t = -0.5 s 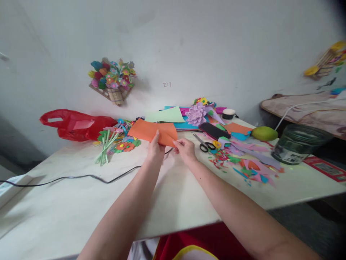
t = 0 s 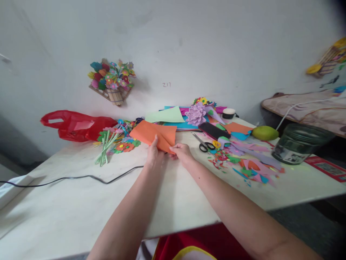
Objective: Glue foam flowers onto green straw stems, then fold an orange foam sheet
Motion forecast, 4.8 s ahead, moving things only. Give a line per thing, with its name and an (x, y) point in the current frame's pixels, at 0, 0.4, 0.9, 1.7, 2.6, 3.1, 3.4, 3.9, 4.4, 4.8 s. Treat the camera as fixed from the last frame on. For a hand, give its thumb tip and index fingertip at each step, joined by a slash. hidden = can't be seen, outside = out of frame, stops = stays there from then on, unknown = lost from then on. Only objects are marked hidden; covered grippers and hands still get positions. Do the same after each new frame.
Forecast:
orange foam sheet: (155, 135) (155, 129) (155, 129) (154, 128) (151, 130) (158, 129) (171, 132) (175, 132) stops
left hand: (157, 135)/(157, 135) (157, 133)/(154, 131) (156, 133)/(154, 131) (157, 132)/(156, 132) (154, 133)/(153, 131) (157, 133)/(156, 132) (167, 135)/(166, 133) (172, 137)/(168, 134) stops
right hand: (169, 147)/(172, 149) (168, 147)/(171, 149) (166, 146)/(170, 149) (169, 143)/(167, 147) (166, 152)/(167, 152) (172, 137)/(172, 142) (183, 131)/(179, 129) (185, 131)/(185, 127) (183, 132)/(185, 127) (190, 128)/(192, 123)

